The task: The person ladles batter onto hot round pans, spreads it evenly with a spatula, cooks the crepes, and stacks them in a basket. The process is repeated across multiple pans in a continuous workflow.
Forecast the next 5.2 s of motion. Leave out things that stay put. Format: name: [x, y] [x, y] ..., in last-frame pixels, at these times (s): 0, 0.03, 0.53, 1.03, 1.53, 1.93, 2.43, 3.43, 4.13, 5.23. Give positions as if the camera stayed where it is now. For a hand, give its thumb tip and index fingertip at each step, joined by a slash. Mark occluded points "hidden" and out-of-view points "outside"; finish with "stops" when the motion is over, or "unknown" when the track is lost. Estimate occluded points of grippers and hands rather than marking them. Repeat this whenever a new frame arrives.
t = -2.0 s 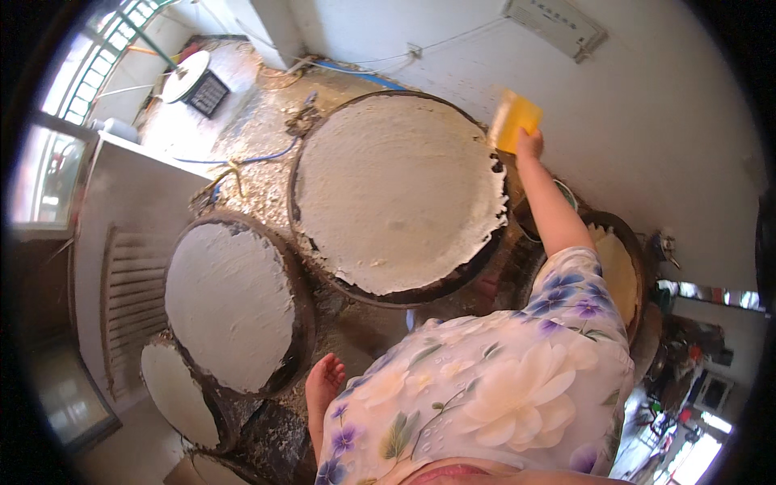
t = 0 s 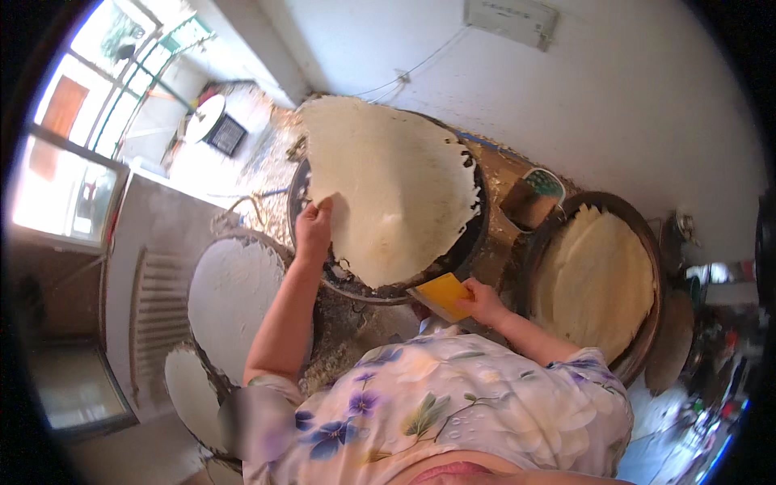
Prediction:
yellow scraper spatula: [441, 297] [446, 297] [494, 314] [489, 375] [658, 333] [693, 374] [622, 347] outside [406, 457] outside
large thin round crepe: [388, 192] [388, 186] [324, 322] [374, 408] [544, 303] [643, 315] [588, 289] [588, 289] [588, 289] hidden
left hand: [325, 203]/[332, 206] [325, 198]/[331, 199] [295, 378]/[302, 332] outside [669, 404]/[654, 382] [635, 386]/[638, 367] [504, 398]/[508, 385] outside/[380, 484] [403, 467]/[407, 453] outside
right hand: [457, 299]/[458, 289] [461, 303]/[463, 292] [502, 318]/[489, 307] [501, 373]/[481, 352] [666, 339]/[660, 325] [691, 378]/[694, 350] [629, 344]/[622, 338] [477, 425]/[478, 411] [588, 333]/[587, 340] [380, 453]/[382, 450]

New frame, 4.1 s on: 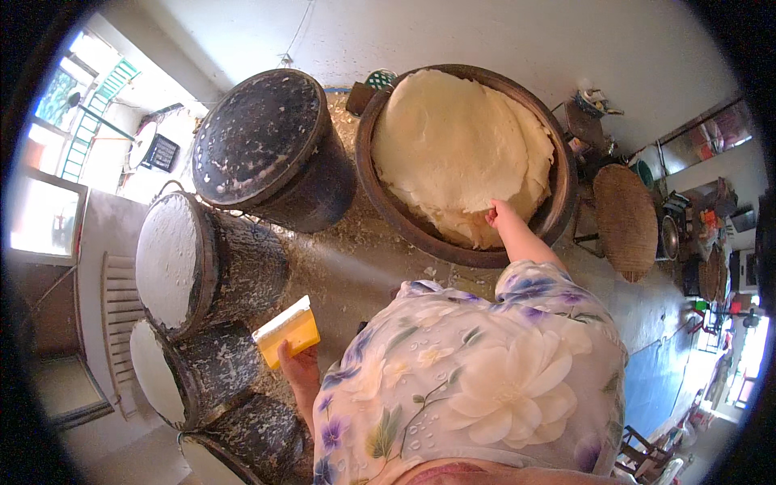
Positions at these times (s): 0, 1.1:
yellow scraper spatula: [286, 332] outside
left hand: [282, 343]/[289, 331] outside
right hand: [490, 198]/[492, 205] [298, 367]/[301, 364]

